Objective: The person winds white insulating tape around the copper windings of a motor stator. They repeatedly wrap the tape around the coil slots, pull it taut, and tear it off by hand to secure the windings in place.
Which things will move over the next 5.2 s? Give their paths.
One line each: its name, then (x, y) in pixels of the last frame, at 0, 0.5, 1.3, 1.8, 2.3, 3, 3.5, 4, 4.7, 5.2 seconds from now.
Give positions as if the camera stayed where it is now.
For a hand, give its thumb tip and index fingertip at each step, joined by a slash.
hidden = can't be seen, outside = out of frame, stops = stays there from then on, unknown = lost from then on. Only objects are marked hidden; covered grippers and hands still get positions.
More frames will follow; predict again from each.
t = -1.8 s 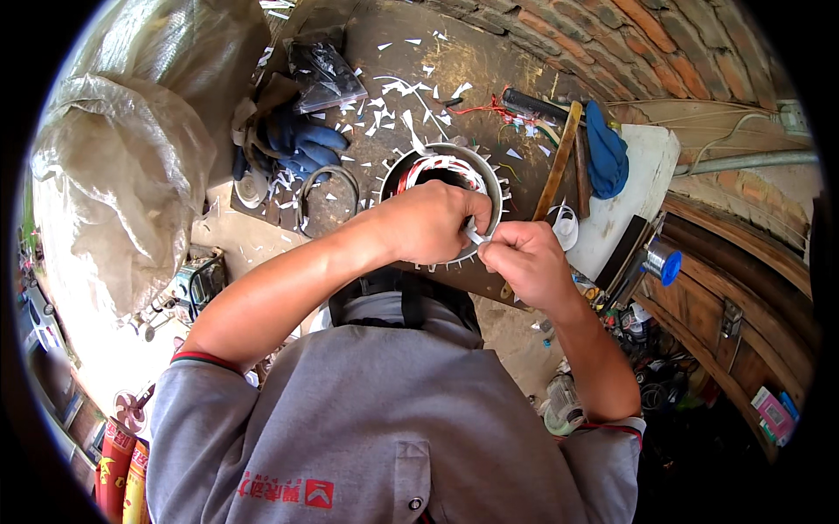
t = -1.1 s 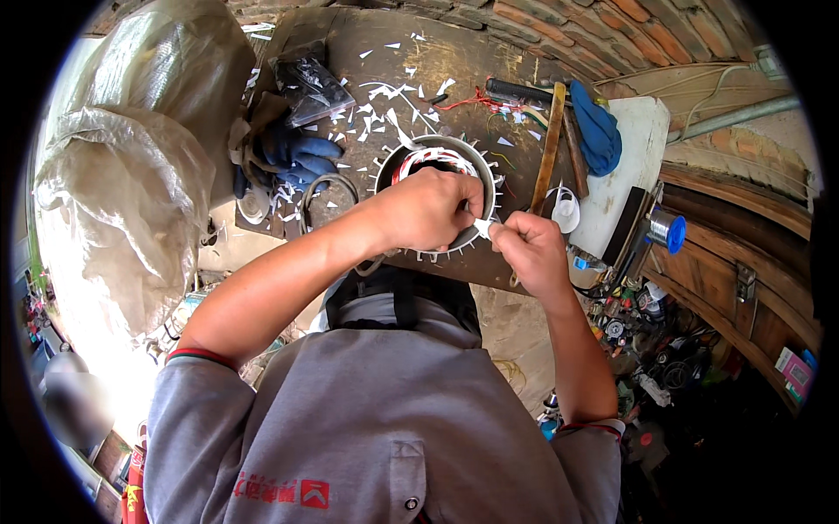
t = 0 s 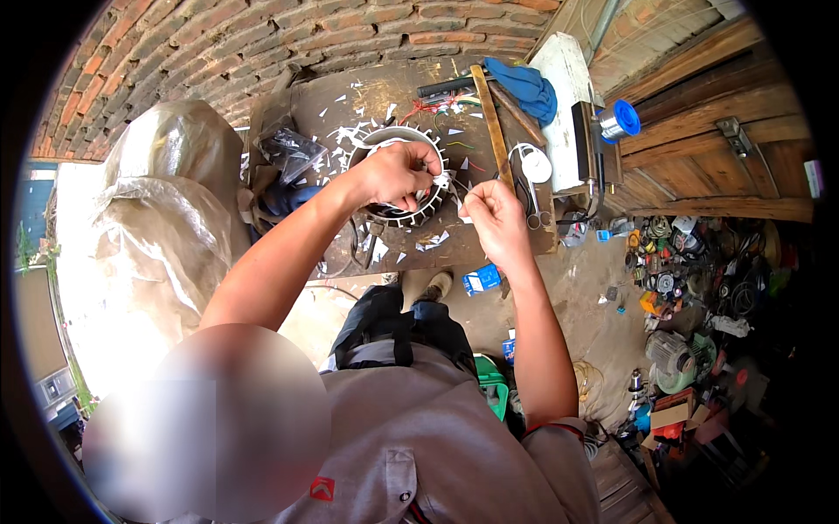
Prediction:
white insulating tape strip: (443, 182) (442, 180) (412, 222) (395, 234) (389, 238) (456, 246) (492, 262) (471, 254) (466, 224) (455, 235)
left hand: (430, 182)/(434, 177) (428, 182)/(431, 178) (428, 182)/(431, 176) (423, 178)/(429, 173) (424, 176)/(429, 173) (431, 175)/(434, 169) (417, 282)/(414, 275) (492, 314)/(486, 315) (458, 271)/(450, 263) (478, 249)/(488, 261)
right hand: (463, 200)/(466, 195) (455, 181)/(458, 173) (401, 275)/(404, 271) (346, 285)/(361, 288) (343, 286)/(356, 290) (497, 253)/(482, 258) (599, 266)/(578, 252) (555, 281)/(542, 270) (500, 239)/(501, 241) (554, 218)/(554, 229)

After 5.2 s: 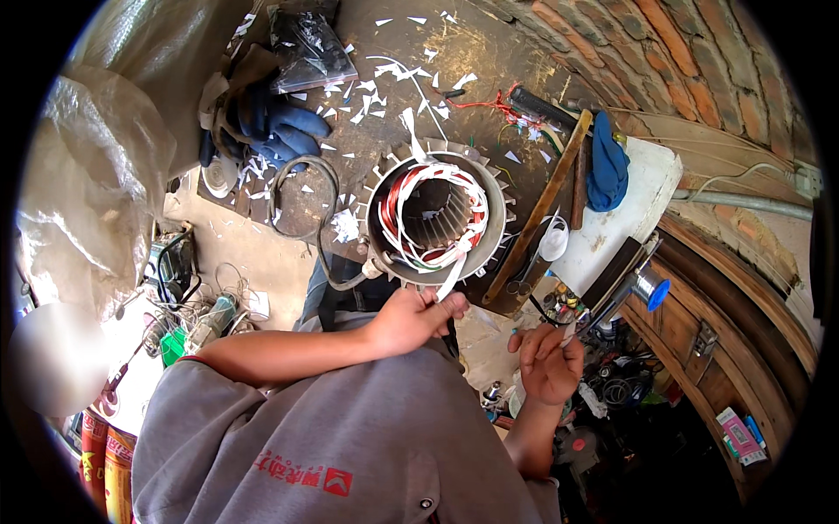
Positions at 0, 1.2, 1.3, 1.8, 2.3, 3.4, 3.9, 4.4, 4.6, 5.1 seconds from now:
white insulating tape strip: (448, 284) (519, 261) (515, 249) (527, 247) (520, 246) (470, 254) (518, 289) (543, 294) (541, 346) (550, 418)
left hand: (460, 307)/(459, 315) (471, 341)/(471, 341) (442, 323)/(452, 336) (411, 314)/(426, 320) (405, 358)/(406, 345) (411, 183)/(411, 177) (540, 151)/(548, 136) (481, 187)/(491, 162) (420, 218)/(431, 209) (419, 209)/(428, 201)
right hand: (548, 346)/(541, 356) (507, 352)/(526, 348) (495, 347)/(516, 342) (531, 275)/(534, 291) (491, 282)/(503, 279) (420, 261)/(439, 231) (496, 261)/(521, 233) (576, 318)/(569, 317) (638, 404)/(636, 397) outside

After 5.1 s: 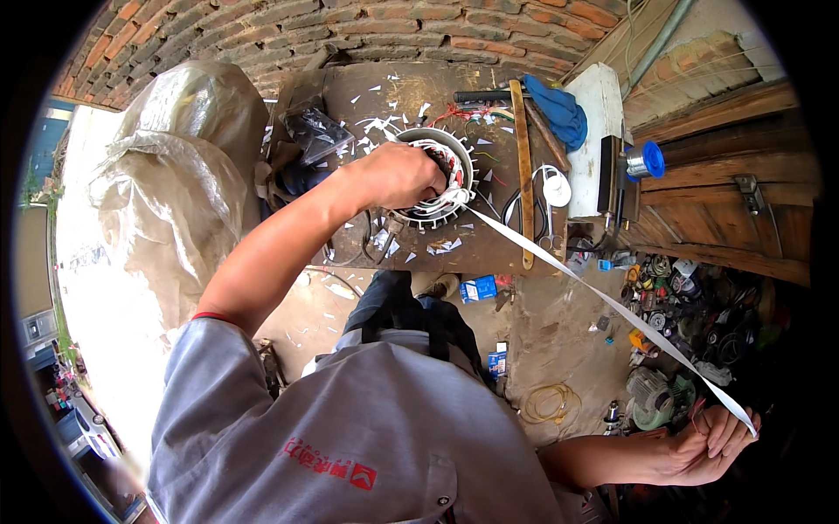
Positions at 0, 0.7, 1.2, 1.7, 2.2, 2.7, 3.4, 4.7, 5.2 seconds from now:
white insulating tape strip: (606, 299) (573, 305) (582, 298) (585, 291) (584, 263) (527, 247) (448, 183) (449, 223) (455, 224)
left hand: (424, 196)/(430, 191) (433, 193)/(440, 194) (443, 210)/(453, 204) (429, 200)/(433, 193) (434, 177)/(430, 174) (423, 185)/(432, 174) (451, 169)/(448, 182) (445, 240)/(450, 227) (432, 226)/(429, 211)
right hand: (752, 434)/(747, 432) (704, 440)/(691, 445) (704, 422)/(693, 419) (706, 408)/(695, 402) (689, 380)/(678, 368) (602, 288)/(608, 288) (457, 190)/(462, 173) (445, 200)/(449, 227) (458, 210)/(462, 231)

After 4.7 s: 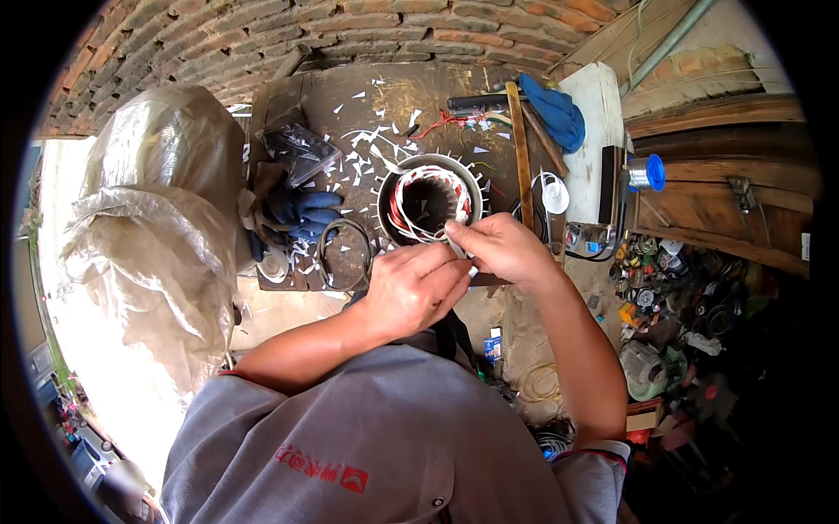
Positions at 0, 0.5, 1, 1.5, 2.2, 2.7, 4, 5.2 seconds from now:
white insulating tape strip: (459, 252) (463, 250) (459, 261) (460, 253) (454, 247) (450, 250) (350, 275) (529, 310)
left hand: (457, 272)/(463, 260) (439, 252)/(435, 237) (435, 253)/(441, 242) (433, 246)/(428, 239) (447, 235)/(427, 239) (446, 234)/(427, 234) (440, 209)/(422, 205) (443, 194)/(433, 197)
right hand: (451, 226)/(456, 252) (465, 236)/(471, 257) (460, 259)/(463, 279) (468, 265)/(466, 280) (472, 247)/(471, 256) (463, 261)/(467, 265) (307, 371)/(321, 367) (563, 367)/(560, 357)

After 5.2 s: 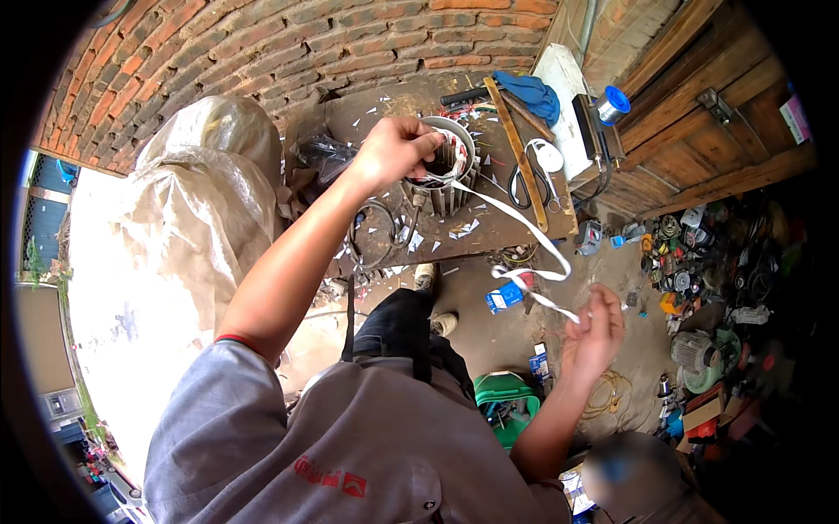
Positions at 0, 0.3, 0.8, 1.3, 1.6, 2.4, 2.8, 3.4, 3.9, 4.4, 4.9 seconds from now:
white insulating tape strip: (544, 242) (521, 224) (480, 194) (501, 177) (509, 174) (490, 161) (499, 165) (492, 142) (492, 151) (496, 196) (488, 155)
left hand: (441, 143)/(435, 153) (367, 178)/(372, 187) (394, 144)/(406, 138) (399, 181)/(385, 168) (501, 228)/(496, 193) (492, 227)/(487, 208) (445, 218)/(435, 209) (447, 223)/(441, 216) (430, 172)/(433, 157) (444, 173)/(439, 176) (403, 104)/(398, 99)
right hand: (595, 294)/(589, 287) (600, 250)/(590, 238) (481, 175)/(479, 176) (509, 147)/(506, 145) (544, 143)/(521, 142) (517, 189)/(517, 184) (500, 147)/(510, 159) (487, 163)/(499, 170) (493, 178)/(488, 172) (511, 185)/(502, 194) (487, 177)/(485, 142)

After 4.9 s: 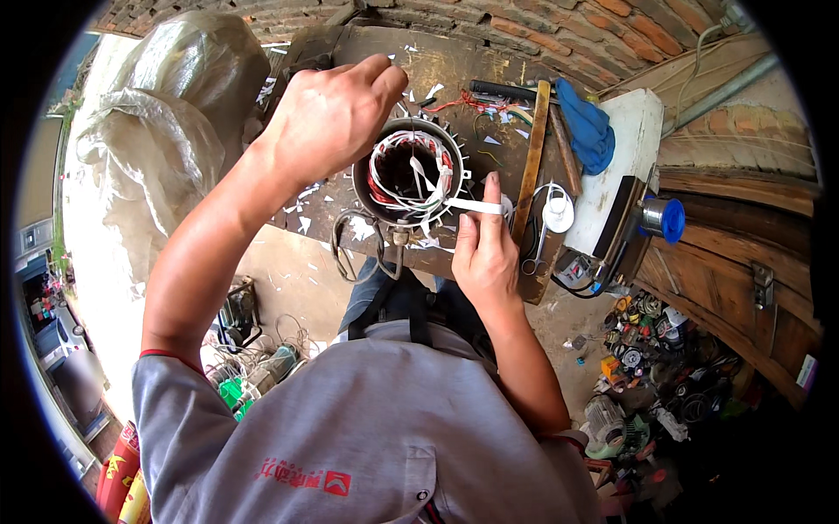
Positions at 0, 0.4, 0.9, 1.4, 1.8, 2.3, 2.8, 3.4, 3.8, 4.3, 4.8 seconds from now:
white insulating tape strip: (472, 206) (444, 191) (549, 297) (538, 371) (533, 292) (532, 271) (522, 267) (459, 216) (451, 211) (453, 215) (394, 239)
left hand: (390, 98)/(385, 89) (494, 115)/(498, 92) (416, 181)/(426, 177) (422, 187)/(430, 190) (418, 210)/(436, 202) (415, 184)/(415, 183) (411, 176)/(424, 172) (417, 185)/(416, 181) (411, 243)/(422, 192) (397, 227)/(426, 193) (398, 222)/(432, 193)
right hand: (466, 218)/(486, 176) (492, 192)/(493, 189) (673, 461)/(674, 431) outside (591, 404)/(577, 396) (589, 357)/(574, 352) (583, 342)/(572, 339) (465, 229)/(481, 213) (451, 223)/(464, 205) (453, 228)/(458, 224) (363, 274)/(369, 277)

